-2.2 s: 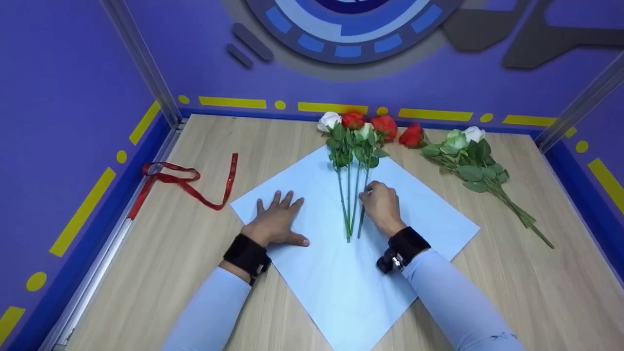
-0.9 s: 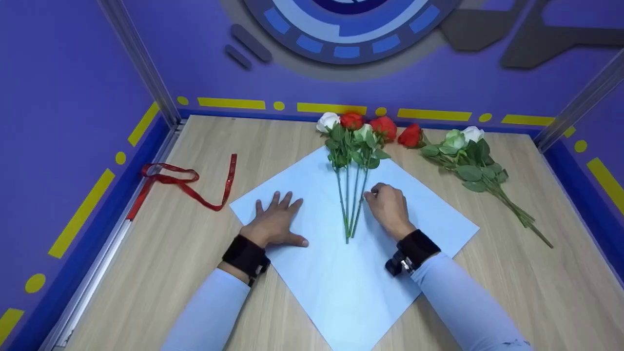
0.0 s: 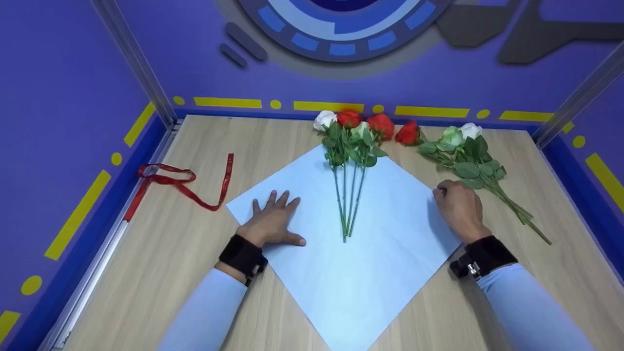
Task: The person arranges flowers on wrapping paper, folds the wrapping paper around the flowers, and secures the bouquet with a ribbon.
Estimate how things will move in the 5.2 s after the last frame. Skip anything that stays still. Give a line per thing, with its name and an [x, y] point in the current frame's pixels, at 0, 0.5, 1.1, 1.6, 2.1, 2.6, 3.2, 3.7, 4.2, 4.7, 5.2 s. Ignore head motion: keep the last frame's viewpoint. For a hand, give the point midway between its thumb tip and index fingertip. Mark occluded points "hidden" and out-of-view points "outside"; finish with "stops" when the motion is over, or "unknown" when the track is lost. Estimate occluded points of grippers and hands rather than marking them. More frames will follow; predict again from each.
pale green rose with stem: [484, 178] [484, 178] [484, 178] [484, 179] [481, 175] [469, 161] [398, 166] [373, 165] [384, 167] [364, 168] [362, 168]
right hand: [440, 193] [496, 204] [519, 209] [517, 212] [513, 208] [482, 199] [397, 195] [375, 192] [377, 194] [368, 197] [362, 197]

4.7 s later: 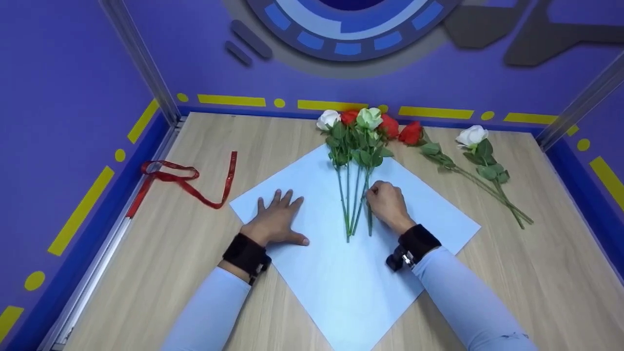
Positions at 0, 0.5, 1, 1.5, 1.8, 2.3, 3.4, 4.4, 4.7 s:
red rose with stem: [457, 169] [457, 169] [457, 169] [457, 169] [457, 169] [457, 169] [459, 169] [454, 156] [425, 148]
right hand: [371, 197] [365, 197] [364, 195] [366, 193] [371, 193] [393, 195] [478, 192] [474, 192] [434, 184]

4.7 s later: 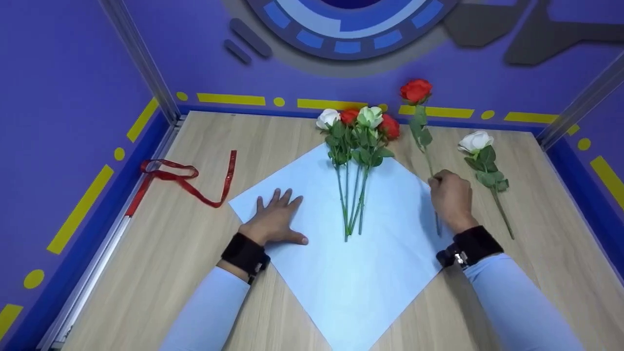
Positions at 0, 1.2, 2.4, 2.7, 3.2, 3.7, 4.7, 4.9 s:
red rose with stem: [425, 147] [371, 164] [378, 170] stops
right hand: [434, 184] [370, 198] [372, 196] [374, 196] [378, 196] [402, 195] [505, 213] [508, 216]

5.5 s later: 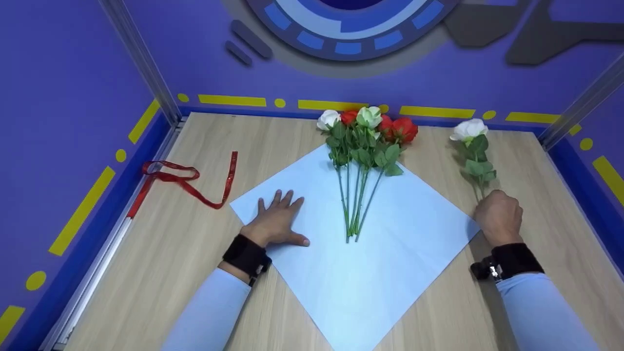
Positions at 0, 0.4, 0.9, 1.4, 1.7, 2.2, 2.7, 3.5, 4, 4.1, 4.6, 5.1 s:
white rose with stem: [478, 175] [421, 151] [383, 155] [369, 163] [370, 166] [370, 166] stops
right hand: [487, 213] [420, 188] [379, 188] [374, 197] [373, 196] [373, 193] [372, 193] [395, 219] [412, 253] [415, 257] [419, 266] [425, 271]

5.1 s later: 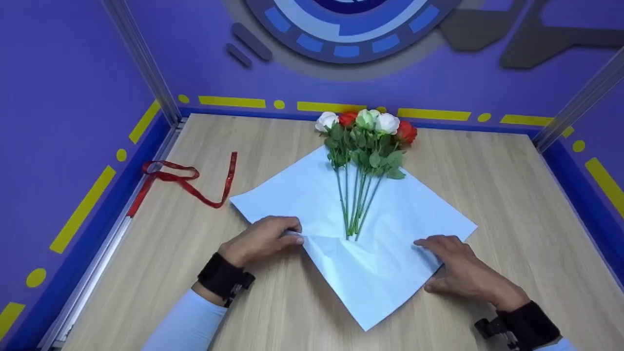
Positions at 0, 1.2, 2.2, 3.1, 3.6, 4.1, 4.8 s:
blue and pink wrapping paper: [353, 234] [353, 208] stops
left hand: [302, 244] [290, 230] [282, 222] [275, 222] [267, 221] [264, 226] [323, 232]
right hand: [423, 269] [432, 235] [438, 244] stops

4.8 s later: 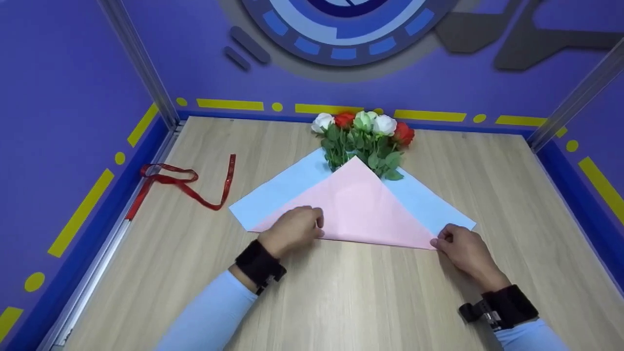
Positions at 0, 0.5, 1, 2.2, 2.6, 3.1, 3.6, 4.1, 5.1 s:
left hand: [322, 233] [338, 239] [339, 239] [339, 238] [339, 238] [346, 248] [332, 259] [284, 251] [275, 210]
right hand: [439, 246] [438, 243] [384, 246] [448, 267] [376, 249] [358, 258] [359, 258] [359, 258] [349, 240]

